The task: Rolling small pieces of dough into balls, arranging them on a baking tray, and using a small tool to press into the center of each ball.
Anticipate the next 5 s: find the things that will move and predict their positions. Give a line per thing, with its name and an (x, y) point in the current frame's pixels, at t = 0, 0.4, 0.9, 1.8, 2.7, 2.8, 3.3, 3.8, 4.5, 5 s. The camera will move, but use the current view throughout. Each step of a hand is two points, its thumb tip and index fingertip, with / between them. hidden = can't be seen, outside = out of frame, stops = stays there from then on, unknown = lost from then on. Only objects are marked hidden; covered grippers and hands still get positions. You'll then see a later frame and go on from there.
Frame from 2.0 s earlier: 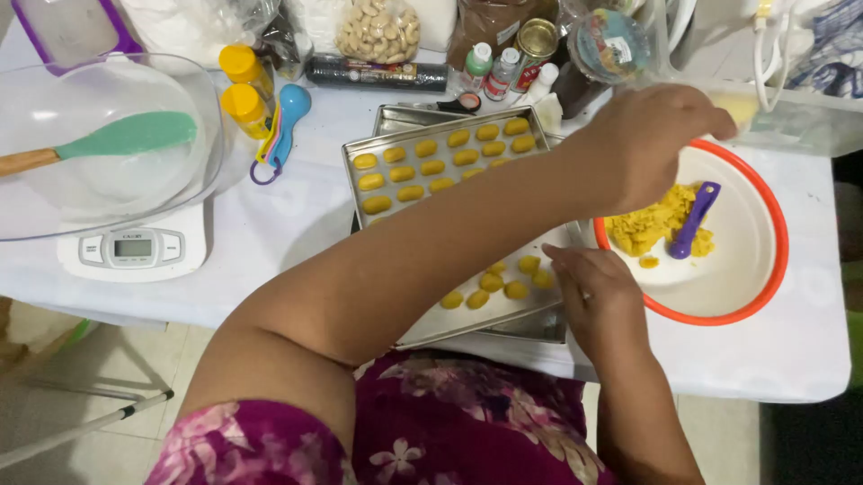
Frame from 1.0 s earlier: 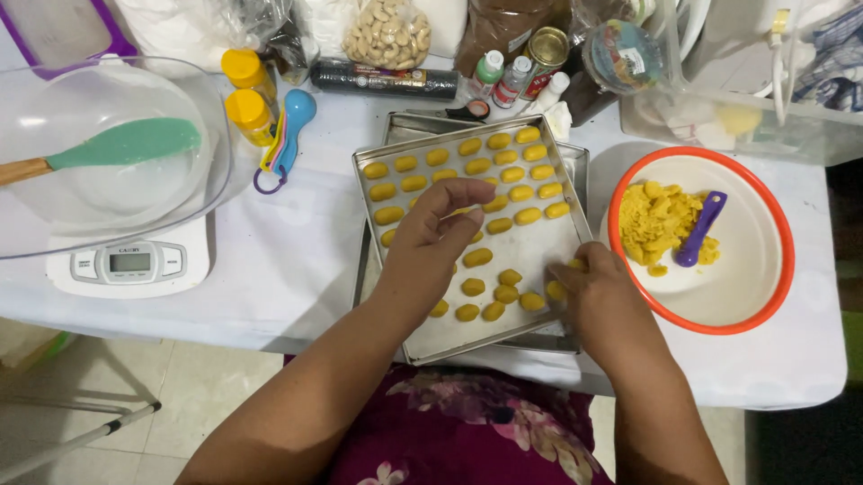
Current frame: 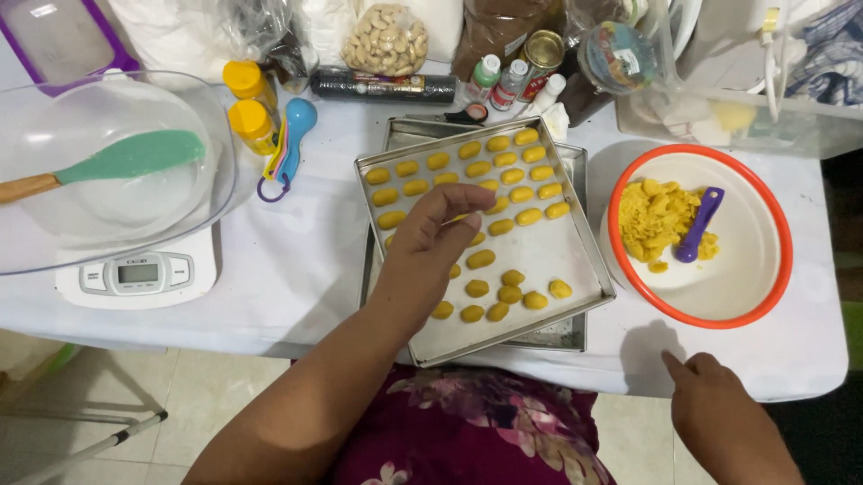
small yellow dough piece: (525, 282) (497, 292) hidden hidden hidden hidden hidden hidden (463, 223) (459, 223)
left hand: (474, 219)/(486, 203) (486, 211)/(552, 215) (421, 180)/(520, 178) (446, 182)/(477, 119) (414, 178)/(450, 132) (486, 226)/(421, 137) (424, 272)/(401, 185) (445, 166)/(470, 126) (395, 155)/(485, 137) (399, 156)/(485, 138)
right hand: (692, 394)/(668, 352) (507, 314)/(519, 253) (453, 263)/(443, 151) (443, 258)/(416, 137) (401, 352)/(344, 253) (431, 247)/(408, 139) (431, 220)/(423, 117) (437, 215)/(423, 110) (485, 286)/(469, 208) (474, 296)/(464, 221)

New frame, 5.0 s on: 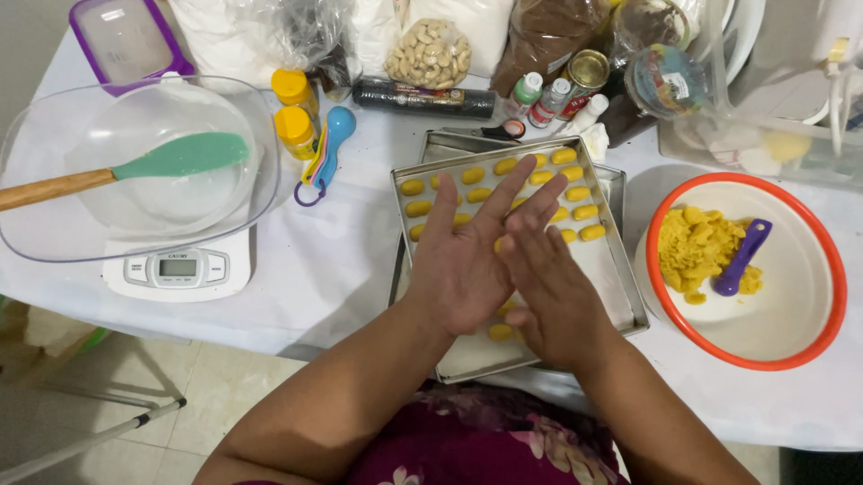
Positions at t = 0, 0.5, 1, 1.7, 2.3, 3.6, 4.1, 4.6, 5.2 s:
small yellow dough piece: (502, 245) (493, 270) (564, 255) (539, 270) (540, 269) hidden hidden hidden (548, 268)
small yellow dough piece: hidden hidden (505, 306) (505, 306) (505, 306) (508, 286) hidden hidden hidden
left hand: (446, 175)/(532, 162) (441, 186)/(522, 155) (372, 155)/(437, 115) (388, 163)/(447, 128) (393, 165)/(453, 133) (464, 193)/(501, 174) (455, 195)/(556, 184) (510, 304)/(536, 230) (450, 179)/(533, 152)
right hand: (511, 320)/(505, 243) (496, 286)/(490, 246) (557, 262)/(557, 247) (545, 274)/(530, 263) (550, 275)/(533, 262) (509, 298)/(510, 281) (493, 296)/(480, 190) (439, 408)/(391, 296) (441, 375)/(415, 251)

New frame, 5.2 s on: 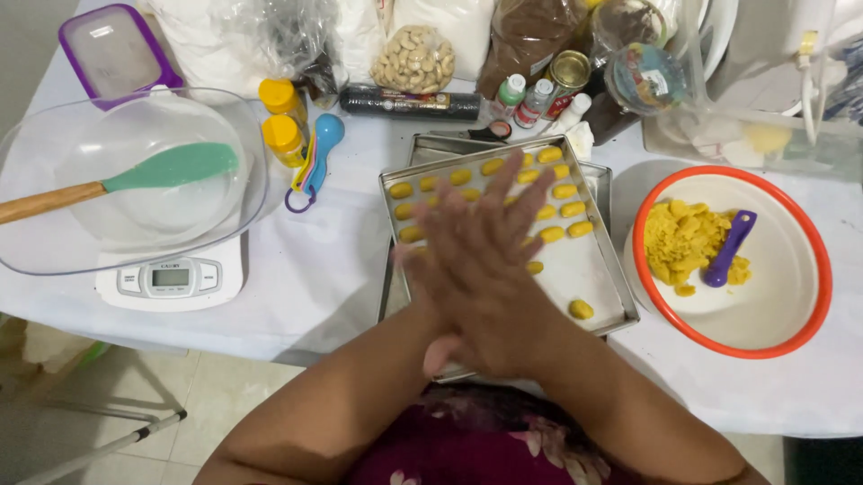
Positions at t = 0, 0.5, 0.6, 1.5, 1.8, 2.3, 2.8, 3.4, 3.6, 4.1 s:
small yellow dough piece: hidden hidden hidden hidden hidden (487, 291) (481, 274) (486, 271) (483, 275) (584, 230)
left hand: (436, 182)/(518, 153) (525, 242)/(520, 185) (438, 188)/(523, 163) (437, 297)/(428, 215) (459, 205)/(533, 216) (447, 194)/(532, 176) (440, 188)/(522, 164) (421, 192)/(500, 151) (426, 188)/(510, 161) (411, 175)/(480, 147)
right hand: (432, 376)/(402, 254) (467, 298)/(429, 194) (463, 298)/(452, 187) (497, 236)/(499, 134) (439, 323)/(414, 221) (599, 196)/(559, 159) (494, 286)/(476, 252) (477, 288)/(512, 229) (502, 297)/(495, 248) (581, 241)/(581, 217)

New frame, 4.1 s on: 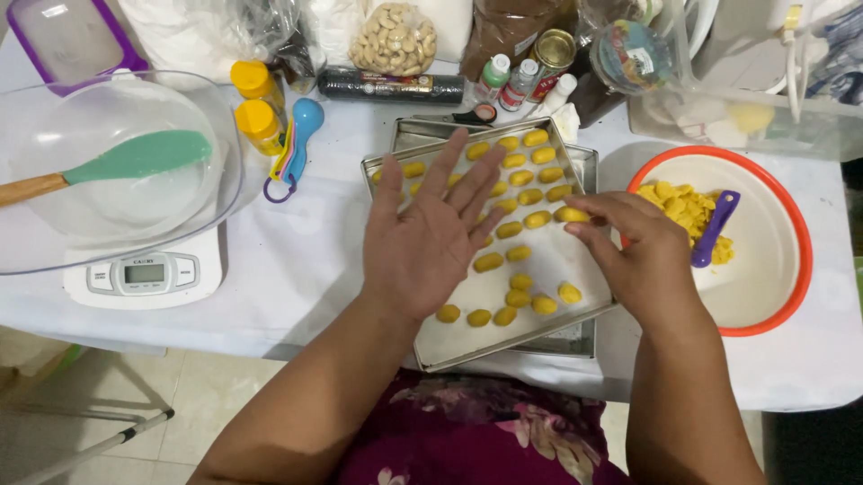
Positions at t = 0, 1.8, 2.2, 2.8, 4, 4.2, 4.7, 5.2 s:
small yellow dough piece: (572, 214) hidden hidden hidden (545, 240) stops
small yellow dough piece: (569, 292) hidden hidden hidden (466, 253) (441, 257) hidden hidden
left hand: (394, 159)/(464, 130) (467, 218)/(542, 197) (460, 197)/(495, 145) (446, 178)/(527, 160) (423, 174)/(501, 160) (405, 176)/(487, 157) (413, 173)/(499, 157) (417, 176)/(496, 157)
right hand: (569, 225)/(569, 200) (451, 312)/(417, 216) (466, 263)/(450, 149) (469, 239)/(463, 127) (495, 243)/(454, 151) (476, 331)/(451, 239) (471, 328)/(461, 255) (471, 322)/(462, 256)

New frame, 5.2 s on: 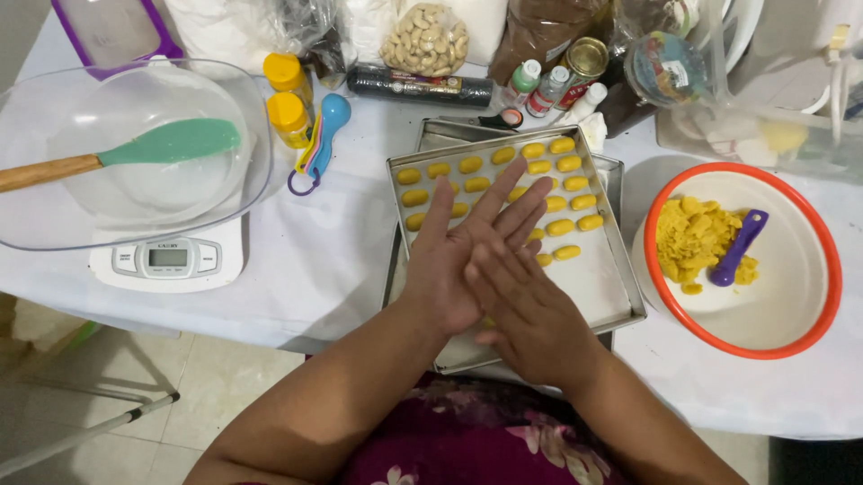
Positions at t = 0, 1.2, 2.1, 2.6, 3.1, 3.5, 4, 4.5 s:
small yellow dough piece: hidden (537, 288) (539, 284) (479, 276) hidden hidden hidden hidden
left hand: (444, 181)/(523, 166) (368, 169)/(425, 124) (387, 170)/(446, 129) (453, 187)/(524, 171) (505, 228)/(536, 219) (437, 261)/(460, 192) (442, 227)/(505, 187) (457, 217)/(511, 184)
right hand: (489, 329)/(483, 263) (592, 250)/(587, 246) (549, 291)/(526, 278) (492, 306)/(479, 238) (435, 358)/(394, 251) (456, 318)/(433, 206) (423, 371)/(383, 266) (545, 234)/(533, 128)

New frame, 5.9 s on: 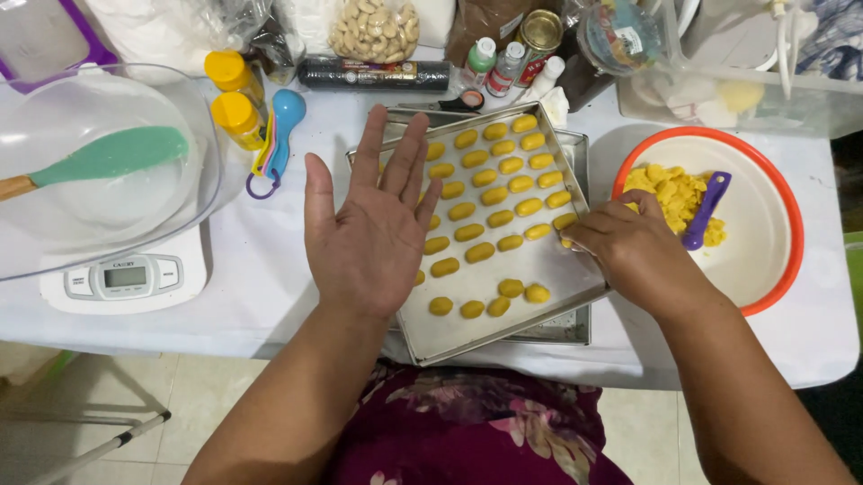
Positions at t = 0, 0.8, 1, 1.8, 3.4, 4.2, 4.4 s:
left hand: (311, 158)/(379, 108) (315, 154)/(382, 107) (328, 154)/(393, 109) (376, 182)/(484, 145) (471, 204)/(513, 165) (408, 168)/(504, 157) (410, 169)/(501, 154)
right hand: (582, 241)/(565, 232) (559, 253)/(552, 244) (519, 299)/(503, 286) (418, 331)/(387, 211) (440, 275)/(415, 161) (468, 334)/(446, 271) (462, 345)/(441, 281)

